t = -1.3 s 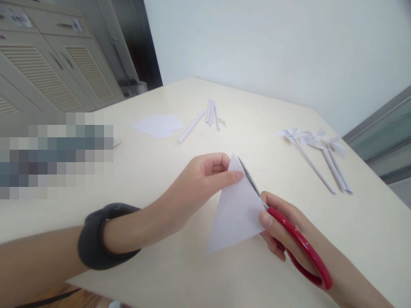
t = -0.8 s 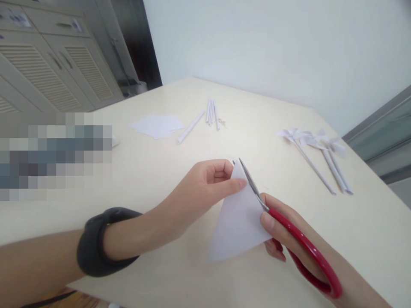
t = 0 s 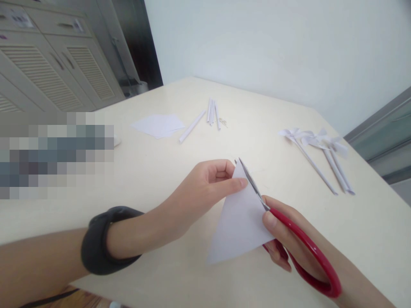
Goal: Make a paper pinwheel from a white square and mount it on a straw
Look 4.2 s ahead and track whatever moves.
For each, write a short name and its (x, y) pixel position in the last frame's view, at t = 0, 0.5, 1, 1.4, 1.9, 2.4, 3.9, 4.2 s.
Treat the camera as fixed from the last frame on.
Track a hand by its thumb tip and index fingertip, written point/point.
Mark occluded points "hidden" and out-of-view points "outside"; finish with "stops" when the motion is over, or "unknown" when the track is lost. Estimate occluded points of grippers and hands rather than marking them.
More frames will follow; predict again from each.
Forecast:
white paper square: (240, 220) (241, 216) (244, 219) (243, 219) (246, 226) (245, 229) (249, 232) (249, 232)
left hand: (250, 177)/(245, 188) (249, 173)/(240, 185) (249, 174)/(237, 185) (249, 176)/(237, 187) (249, 181)/(239, 192) stops
right hand: (257, 210)/(270, 236) (254, 215)/(270, 229) (263, 207)/(282, 233) (264, 209)/(283, 234) (260, 207)/(278, 232) (260, 214)/(271, 232) unknown

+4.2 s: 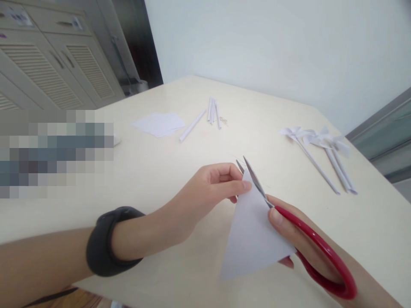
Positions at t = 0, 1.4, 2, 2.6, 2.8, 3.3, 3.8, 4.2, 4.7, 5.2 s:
red-handled scissors: (284, 214) (284, 215) (281, 218) (292, 199) (297, 194) (284, 194) (265, 185) (275, 190) (284, 188) (284, 188)
white paper square: (253, 232) (255, 241) (253, 242) (247, 231) (245, 229) (248, 233) (248, 210) (243, 205) (247, 221) (264, 205)
left hand: (254, 183)/(241, 192) (252, 183)/(245, 194) (252, 183)/(244, 194) (252, 186)/(245, 193) (253, 186)/(247, 192) (253, 180)/(250, 183) (246, 165)/(243, 174) (242, 164)/(239, 171) (256, 180)/(252, 186) (265, 240)/(268, 181)
right hand: (262, 206)/(280, 237) (263, 208)/(273, 231) (262, 214)/(261, 226) (277, 191)/(293, 225) (279, 187)/(299, 217) (271, 193)/(281, 201) (270, 191)/(262, 183) (276, 190)/(267, 193) (266, 210)/(261, 210) (285, 194)/(293, 203)

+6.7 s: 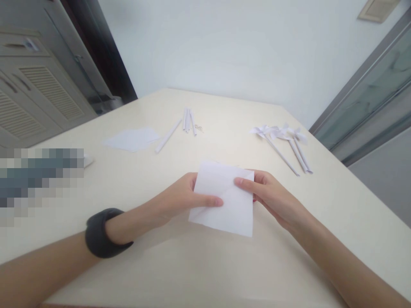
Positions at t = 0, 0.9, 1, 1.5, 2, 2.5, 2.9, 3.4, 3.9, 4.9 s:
white paper square: (223, 198) (223, 195) (223, 194) (231, 185) (244, 172) (229, 187) (220, 189) (213, 194) (227, 198) (219, 210)
left hand: (224, 206)/(230, 185) (226, 201)/(228, 184) (227, 202)/(229, 185) (232, 202)/(234, 182) (224, 189)/(220, 190) (228, 197)/(230, 183) (227, 194)/(228, 188) (229, 188)/(232, 185) (225, 194)/(227, 187) (227, 196)/(226, 188)
right hand: (237, 180)/(233, 190) (231, 189)/(220, 181) (231, 189)/(221, 182) (241, 178)/(233, 179) (250, 167)/(244, 170) (237, 180)/(235, 180) (229, 197)/(217, 178) (222, 220)/(208, 176) (249, 163)/(224, 177) (223, 198)/(223, 197)

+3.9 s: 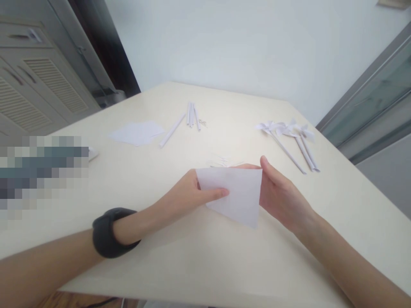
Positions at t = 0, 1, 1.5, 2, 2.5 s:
white paper square: (234, 193) (224, 206) (228, 197) (222, 205) (221, 192)
left hand: (232, 190)/(232, 183) (233, 191)/(231, 184) (231, 194)/(231, 192) (232, 193)/(232, 183) (232, 188)/(230, 181)
right hand: (257, 158)/(231, 172) (229, 194)/(229, 193) (232, 193)/(230, 196) (223, 199)/(226, 191) (230, 185)/(227, 184)

